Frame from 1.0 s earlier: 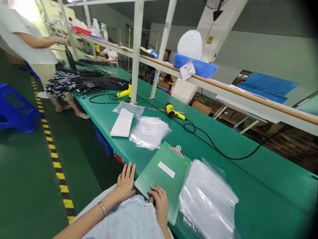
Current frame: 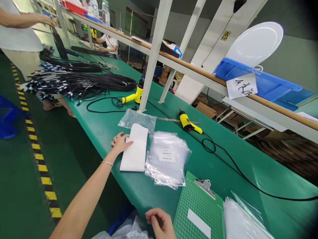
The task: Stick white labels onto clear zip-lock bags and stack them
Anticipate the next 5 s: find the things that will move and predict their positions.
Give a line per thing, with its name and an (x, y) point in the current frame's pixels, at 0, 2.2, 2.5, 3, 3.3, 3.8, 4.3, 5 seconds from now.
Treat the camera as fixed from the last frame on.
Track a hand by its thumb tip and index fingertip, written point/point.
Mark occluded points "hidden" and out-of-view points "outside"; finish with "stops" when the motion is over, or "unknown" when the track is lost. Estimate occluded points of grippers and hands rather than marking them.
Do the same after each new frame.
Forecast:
fanfold stack of white labels: (135, 148) (141, 164) stops
clear zip-lock bag: hidden hidden hidden outside (283, 224) outside (197, 228) (199, 230)
right hand: (150, 215)/(146, 218) outside outside outside outside outside outside outside

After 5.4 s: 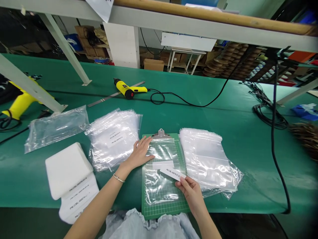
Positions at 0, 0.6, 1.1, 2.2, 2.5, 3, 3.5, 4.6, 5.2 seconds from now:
white printed label: (172, 173) (174, 172) (174, 171) (174, 163) (172, 163) (169, 168) (170, 169) (172, 165) (163, 164)
left hand: (155, 155)/(153, 140) (152, 161)/(150, 140) (152, 161)/(151, 141) (151, 168)/(152, 144) unknown
right hand: (180, 177)/(177, 175) (182, 176)/(179, 174) (182, 174)/(179, 173) (182, 165)/(181, 166) (180, 164)/(179, 166) (177, 169)/(175, 171) (177, 170)/(176, 172) (179, 166)/(179, 169) (168, 162)/(170, 168)

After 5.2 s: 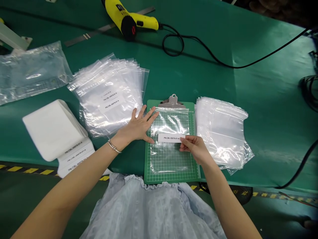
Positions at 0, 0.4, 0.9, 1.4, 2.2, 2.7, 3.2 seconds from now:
right hand: (179, 138)/(179, 142) (179, 137)/(179, 143) (178, 137)/(179, 143) (178, 137)/(177, 141) (177, 137)/(177, 141) (183, 134)/(179, 139) (165, 149)/(169, 135)

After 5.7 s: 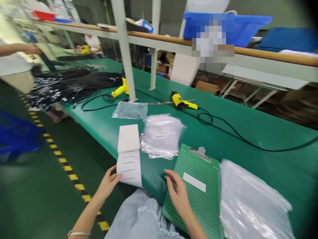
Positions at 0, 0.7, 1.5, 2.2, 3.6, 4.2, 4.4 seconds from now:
white printed label: hidden (122, 168) (125, 167) (126, 169) (128, 169) (131, 170) (131, 171)
right hand: (169, 178)/(165, 171) (126, 167)/(123, 165) (132, 155)/(120, 163) (134, 159)/(122, 165) (135, 166)/(126, 164) (136, 166)/(129, 163) (137, 165)/(129, 164)

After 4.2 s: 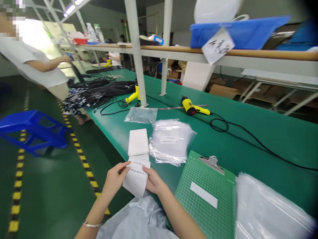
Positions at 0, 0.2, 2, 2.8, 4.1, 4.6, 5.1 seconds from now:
fanfold stack of white labels: (138, 157) (137, 157) (156, 149) stops
white printed label: (137, 171) (137, 172) (226, 203) outside (245, 226) (212, 201) (212, 203)
clear zip-lock bag: hidden hidden outside outside (209, 193) (206, 189) (206, 190)
right hand: (141, 168)/(135, 165) (142, 168)/(136, 166) (240, 224)/(222, 192) outside outside (227, 209)/(227, 214) (225, 209)/(224, 214)

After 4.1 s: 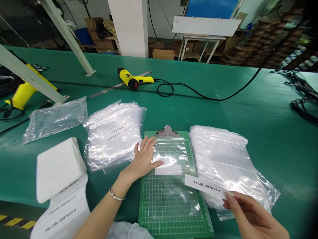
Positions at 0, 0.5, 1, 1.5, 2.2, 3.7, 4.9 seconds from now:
white printed label: (206, 187) (176, 181) (176, 182) (195, 173) (181, 172) (183, 124) (169, 170)
left hand: (164, 160)/(159, 143) (155, 163)/(156, 140) (154, 173)/(156, 142) (153, 175)/(156, 142) (153, 174)/(156, 142) (151, 176)/(156, 142) (151, 176)/(155, 142)
right hand: (225, 196)/(228, 196) (189, 182)/(191, 183) (188, 182)/(189, 184) (199, 179)/(204, 180) (190, 174)/(194, 177) (187, 134)/(187, 137) (177, 168)/(181, 171)

